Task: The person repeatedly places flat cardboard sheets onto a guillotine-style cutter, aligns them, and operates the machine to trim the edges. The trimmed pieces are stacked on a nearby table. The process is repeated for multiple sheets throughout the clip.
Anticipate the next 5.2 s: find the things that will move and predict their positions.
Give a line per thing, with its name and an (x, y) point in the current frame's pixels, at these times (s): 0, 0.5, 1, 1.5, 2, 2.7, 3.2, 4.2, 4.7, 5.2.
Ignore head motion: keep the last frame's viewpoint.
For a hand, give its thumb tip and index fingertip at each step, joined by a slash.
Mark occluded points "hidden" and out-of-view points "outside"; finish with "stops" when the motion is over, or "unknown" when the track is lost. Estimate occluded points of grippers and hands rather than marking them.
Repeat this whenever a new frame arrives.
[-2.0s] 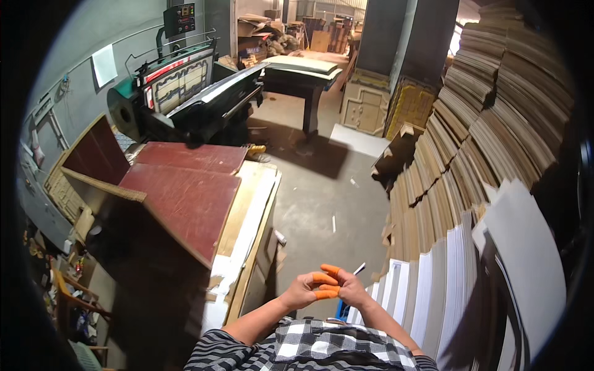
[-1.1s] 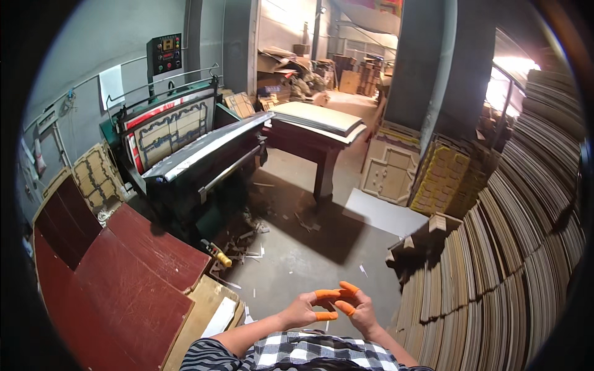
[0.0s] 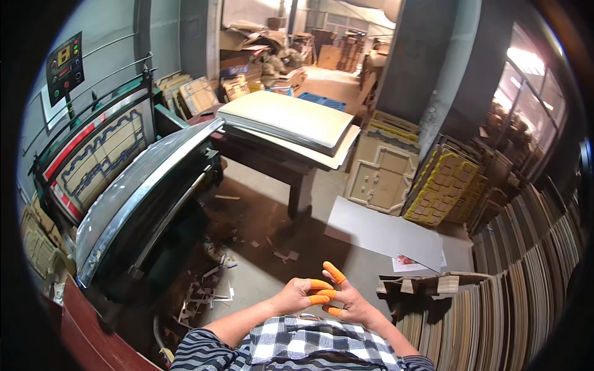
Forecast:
tan cardboard sheet: (288, 116) (288, 116) (288, 116) (288, 116) (279, 112) (276, 87) (222, 62) (123, 185) (123, 188) (125, 175)
left hand: (327, 299)/(331, 288) (272, 222)/(271, 215) (230, 195)/(229, 184) (219, 191)/(224, 188) (217, 173)/(217, 166) (211, 173)/(209, 166) (190, 176)/(188, 168) (124, 222)/(116, 214) (122, 201)/(117, 196) (125, 203)/(116, 205)
right hand: (326, 310)/(316, 293) (275, 232)/(259, 226) (227, 180)/(219, 175) (212, 169)/(207, 164) (281, 140)/(295, 123) (298, 90)/(299, 90) (265, 59)/(262, 58) (149, 166)/(154, 167) (157, 166)/(150, 172) (142, 177)/(144, 172)

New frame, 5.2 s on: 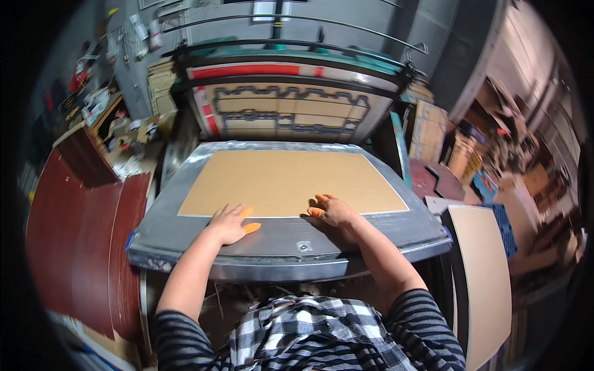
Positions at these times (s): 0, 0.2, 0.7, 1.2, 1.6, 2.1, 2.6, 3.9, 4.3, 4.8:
tan cardboard sheet: (292, 182) (297, 182) (300, 179) (286, 180) (284, 183) (284, 157) hidden (226, 209) (274, 201) (276, 194)
left hand: (258, 228)/(249, 207) (258, 224)/(249, 207) (292, 228)/(285, 213) (294, 231)/(286, 215) (302, 234)/(293, 217) (284, 170)/(282, 174) (313, 139)/(312, 131) (175, 220)/(167, 198) (248, 247)/(237, 221) (238, 216)/(222, 189)
right hand: (310, 209)/(318, 198) (327, 212)/(334, 201) (324, 208)/(332, 203) (302, 35)/(298, 24) (304, 21)/(306, 14) (344, 79)/(331, 53) (420, 207)/(426, 185) (321, 299)/(324, 289) (332, 277)/(337, 269) (324, 247)/(328, 236)

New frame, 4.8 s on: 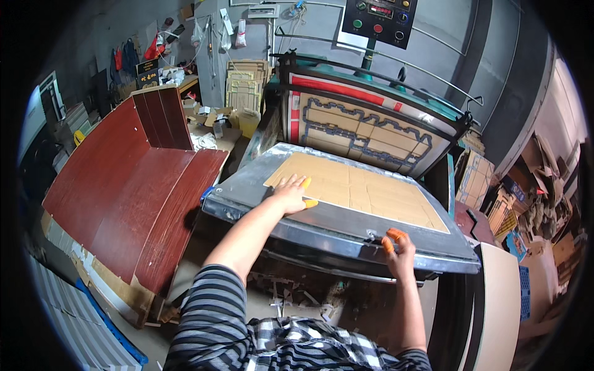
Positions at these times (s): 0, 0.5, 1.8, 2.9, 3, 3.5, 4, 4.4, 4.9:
tan cardboard sheet: (355, 192) (355, 206) (124, 203) (157, 187) stops
tan cardboard sheet: (498, 301) (498, 301) hidden (494, 322) (495, 319) (497, 321) (518, 300) (430, 173) (354, 190)
left hand: (316, 203)/(305, 178) (307, 250)/(310, 224) (128, 260)/(125, 250) (261, 300)/(268, 292) (270, 291)/(270, 293) (294, 303)/(299, 297) (286, 302)/(290, 295) (297, 278)/(301, 270) (296, 237)/(298, 227)
right hand: (385, 240)/(389, 233) (383, 256)/(399, 227) (169, 199)/(164, 192) (474, 334)/(495, 336) (472, 338)/(490, 338) (467, 344)/(474, 348) (516, 309)/(515, 312) (477, 254)/(478, 243) (377, 216)/(373, 212)

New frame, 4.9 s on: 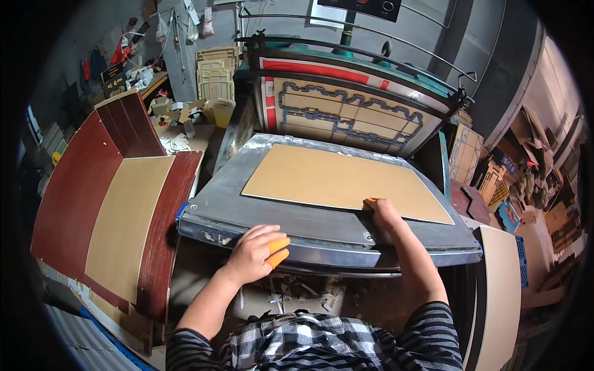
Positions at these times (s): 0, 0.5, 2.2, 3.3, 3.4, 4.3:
left hand: (286, 253)/(287, 242) (299, 209)/(292, 191) (354, 227)/(347, 207) (366, 75)/(363, 60) (375, 99)/(376, 85) (404, 150)/(414, 131)
right hand: (372, 209)/(367, 205) (367, 207)/(365, 201) (392, 35)/(394, 15) (470, 231)/(487, 200) (461, 247)/(476, 222) (391, 310)/(397, 298)

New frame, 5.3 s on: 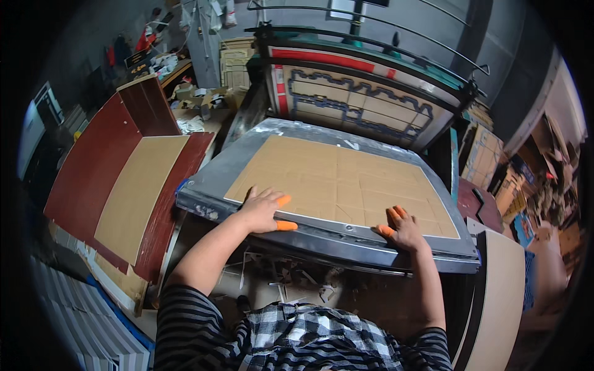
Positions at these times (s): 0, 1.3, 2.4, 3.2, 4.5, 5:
tan cardboard sheet: (342, 185) (110, 197) (142, 176) stops
tan cardboard sheet: (501, 297) (501, 297) (501, 297) (524, 301) (333, 164) (354, 167)
left hand: (291, 228)/(286, 199) (118, 268)/(116, 258) (154, 192)/(148, 184) (221, 157)/(222, 143) (277, 204)/(281, 185) (324, 206)/(321, 184)
right hand: (379, 229)/(395, 209) (153, 184)/(147, 178) (470, 281)/(485, 279) (533, 302)/(532, 305) (346, 196)/(341, 186) (327, 188)/(335, 185)

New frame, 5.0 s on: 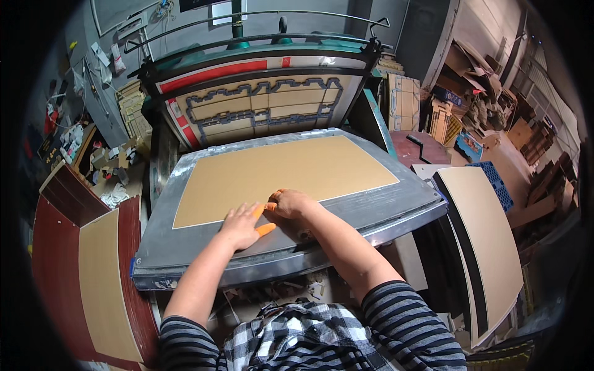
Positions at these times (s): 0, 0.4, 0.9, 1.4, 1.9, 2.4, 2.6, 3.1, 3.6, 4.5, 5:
tan cardboard sheet: (283, 176) (278, 175) (276, 174) (254, 175) (254, 179) (257, 146) hidden hidden hidden (279, 204) (221, 240)
left hand: (271, 226)/(258, 205) (280, 228)/(263, 208) (284, 229)/(265, 207) (307, 222)/(294, 208) (312, 222)/(297, 206) (288, 160)/(288, 159) (259, 75)/(247, 58) (312, 179)/(314, 169) (280, 126)/(274, 95) (248, 270)/(226, 244) (179, 276)/(177, 265)
right hand: (266, 206)/(272, 198) (267, 198)/(271, 188) (284, 202)/(289, 187) (267, 103)/(267, 68) (269, 3)/outside (323, 65)/(308, 8) (410, 165)/(415, 117) (365, 234)/(368, 219) (361, 246)/(363, 232) (344, 238)/(353, 202) (351, 246)/(337, 238)

